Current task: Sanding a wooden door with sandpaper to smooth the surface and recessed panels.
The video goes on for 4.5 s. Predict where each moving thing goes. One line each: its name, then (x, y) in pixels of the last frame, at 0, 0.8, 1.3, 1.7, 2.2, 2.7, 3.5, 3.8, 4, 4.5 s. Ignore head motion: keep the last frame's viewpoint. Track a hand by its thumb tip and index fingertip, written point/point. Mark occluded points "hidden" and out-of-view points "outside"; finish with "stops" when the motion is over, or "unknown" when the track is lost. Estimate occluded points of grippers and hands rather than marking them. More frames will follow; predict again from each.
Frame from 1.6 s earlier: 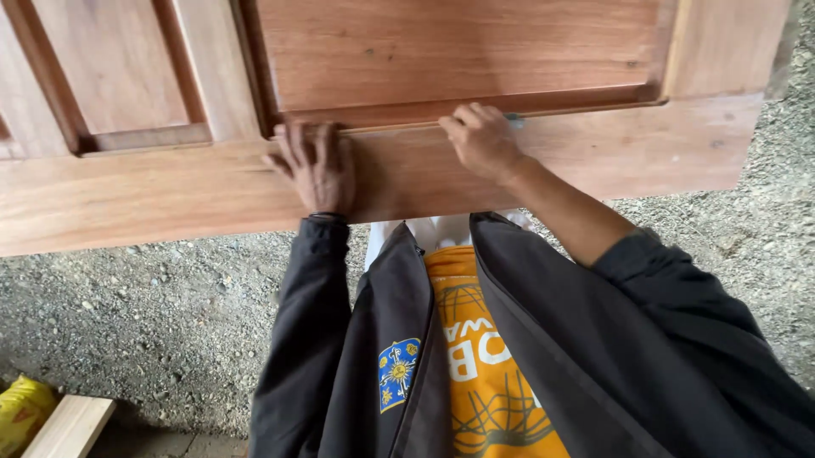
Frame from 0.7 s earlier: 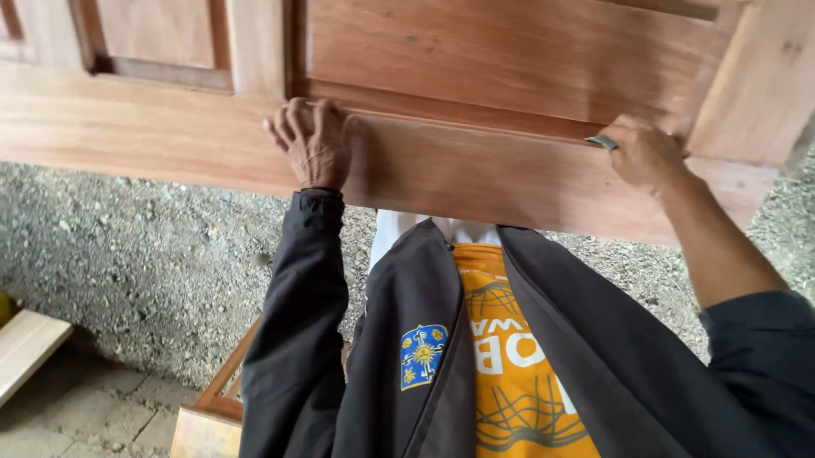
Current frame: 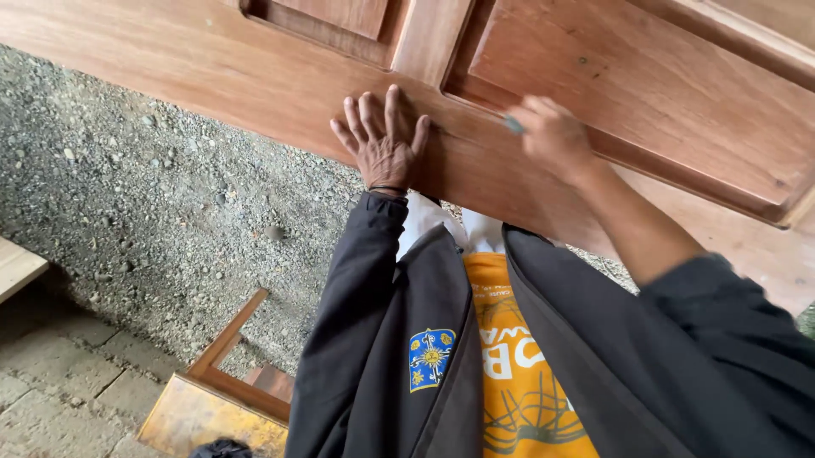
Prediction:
folded gray-blue sandpaper: (514, 125) (485, 112) (486, 113) (496, 112) (519, 118) (468, 101) (674, 182) (604, 156) (682, 183) (714, 201)
left hand: (428, 121)/(393, 89) (394, 89)/(362, 54) (398, 90)/(364, 53) (394, 87)/(362, 52) (393, 87)/(360, 53) (392, 86)/(360, 53) (409, 90)/(373, 57) (527, 139)/(504, 107) (546, 150)/(528, 116) (540, 146)/(528, 115)
right hand: (524, 127)/(506, 119) (437, 115)/(446, 90) (437, 109)/(448, 87) (456, 112)/(454, 97) (528, 117)/(529, 120) (484, 102)/(477, 110) (670, 185)/(661, 180) (623, 159)/(618, 162) (686, 188)/(681, 185) (724, 200)/(722, 208)

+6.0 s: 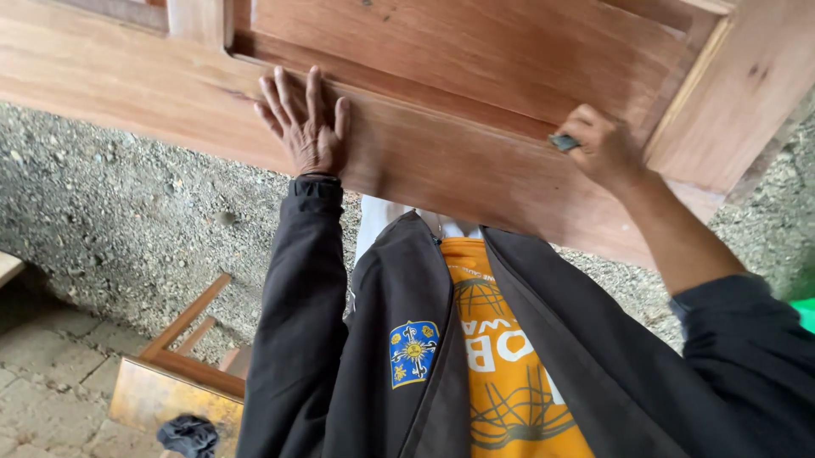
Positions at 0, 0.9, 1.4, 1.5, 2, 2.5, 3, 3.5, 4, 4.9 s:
folded gray-blue sandpaper: (564, 142) (319, 72) (254, 55) (228, 48) (236, 39) (268, 51) (286, 51) (298, 105) (257, 90) (250, 71)
left hand: (346, 101)/(315, 68) (256, 79)/(201, 58) (247, 79)/(191, 60) stops
right hand: (565, 138)/(561, 136) (326, 70)/(324, 68) (255, 48)/(258, 52) (235, 41)/(237, 45) (241, 39)/(242, 40) (264, 54)/(269, 48) (281, 51)/(288, 52) (311, 122)/(291, 96) (270, 95)/(251, 75) (277, 87)/(252, 73)

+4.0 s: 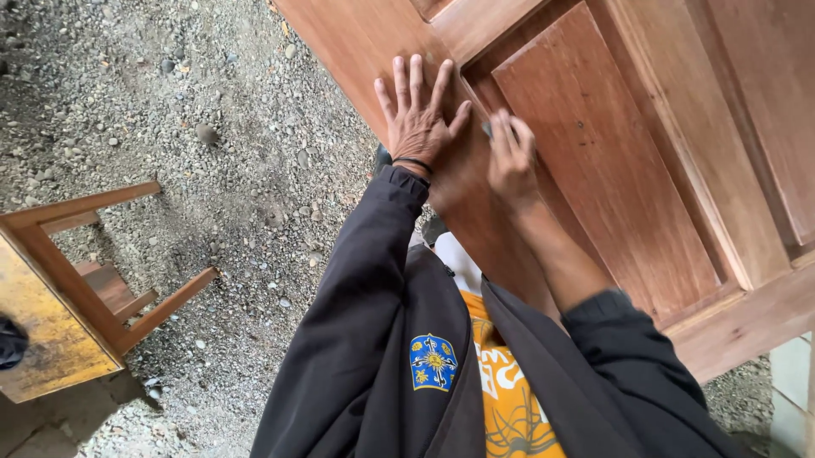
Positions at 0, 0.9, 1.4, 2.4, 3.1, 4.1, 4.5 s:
folded gray-blue sandpaper: (490, 130) (502, 116) (589, 244) (638, 298) (657, 334) (637, 315) (567, 208)
left hand: (469, 104)/(448, 62) (469, 102)/(451, 61) (476, 102)/(456, 59) stops
right hand: (498, 142)/(498, 118) (512, 143)/(502, 119) (595, 257)/(584, 238) (635, 313)/(632, 296) (650, 343)/(648, 323) (642, 336)/(637, 317) (566, 232)/(561, 210)

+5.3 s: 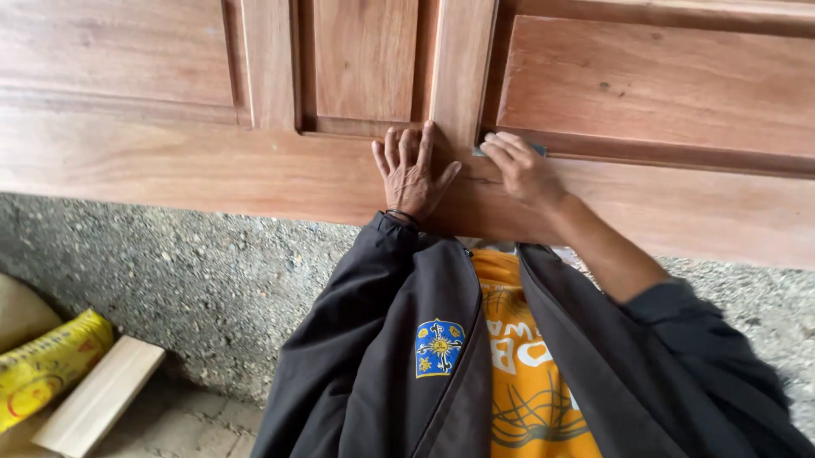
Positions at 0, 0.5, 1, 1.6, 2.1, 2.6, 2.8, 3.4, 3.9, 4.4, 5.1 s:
folded gray-blue sandpaper: (499, 149) (482, 147) (497, 127) (482, 131) (480, 133) (489, 122) (493, 109) outside (476, 16) (491, 51) (484, 119)
left hand: (453, 169)/(425, 124) (355, 66)/(315, 30) stops
right hand: (510, 163)/(486, 148) (497, 151)/(476, 143) (498, 136)/(514, 130) (484, 140)/(500, 140) (479, 140)/(494, 140) (479, 126)/(493, 134) (483, 117)/(495, 123) (473, 23)/(470, 20) (481, 24)/(473, 34) (480, 26)/(494, 32) (468, 94)/(481, 104)

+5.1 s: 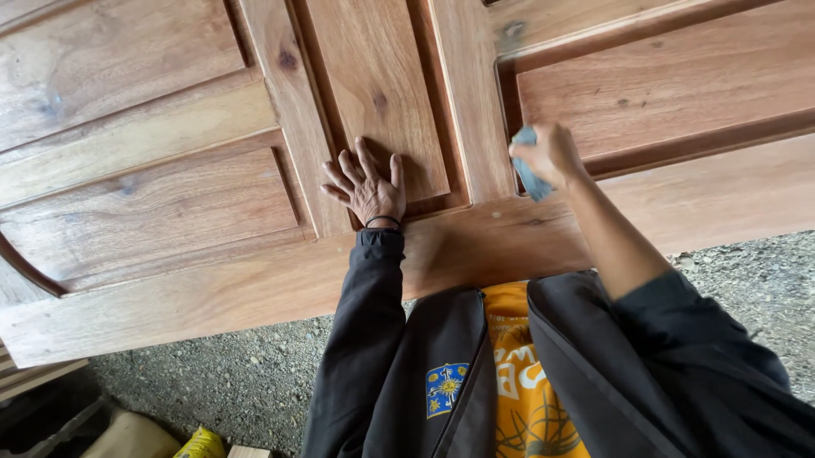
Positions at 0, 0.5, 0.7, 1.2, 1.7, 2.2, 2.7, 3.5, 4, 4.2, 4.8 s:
folded gray-blue sandpaper: (530, 165) (531, 174) (530, 174) (522, 146) (521, 144) (514, 118) (515, 115) (526, 159) (521, 161) (514, 92) (548, 189)
right hand: (507, 149)/(522, 154) (526, 158)/(531, 151) (523, 154)/(529, 148) (518, 119)/(521, 121) (510, 117)/(517, 119) (514, 117)/(513, 114) (515, 114)/(515, 110) (519, 132)/(520, 130) (517, 133)/(516, 132) (512, 73)/(511, 77) (523, 170)/(528, 164)

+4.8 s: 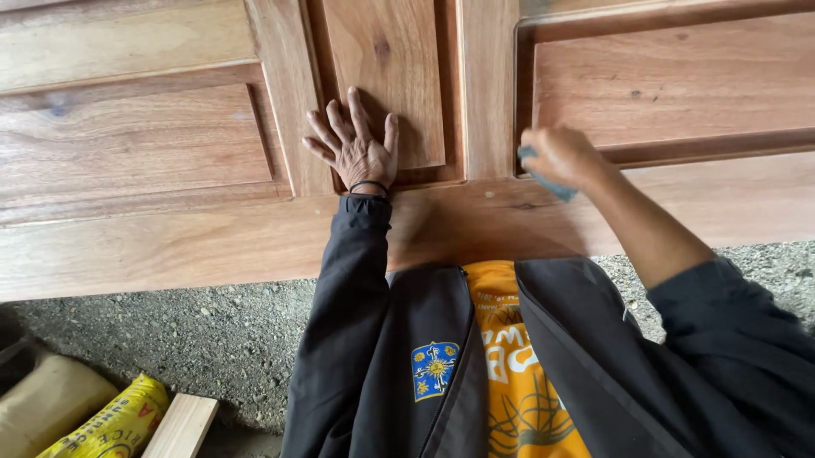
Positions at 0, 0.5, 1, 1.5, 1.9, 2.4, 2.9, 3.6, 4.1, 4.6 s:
folded gray-blue sandpaper: (548, 178) (543, 170) (529, 163) (545, 147) (548, 155) (510, 172) (514, 70) (505, 92) (523, 91) (516, 115)
left hand: (394, 118)/(349, 91) (392, 120)/(350, 93) (394, 120)/(351, 92) (393, 121)/(351, 92) (393, 119)/(350, 91) (517, 151)/(509, 160) (507, 82)/(505, 40) (502, 76)/(504, 71) (521, 65)/(522, 55) (515, 84)/(522, 90)
right hand: (526, 154)/(531, 149) (521, 162)/(529, 153) (528, 167)/(532, 160) (526, 142)/(519, 125) (525, 136)/(530, 120) (538, 165)/(533, 145) (669, 151)/(721, 124) (678, 154)/(729, 126) stops

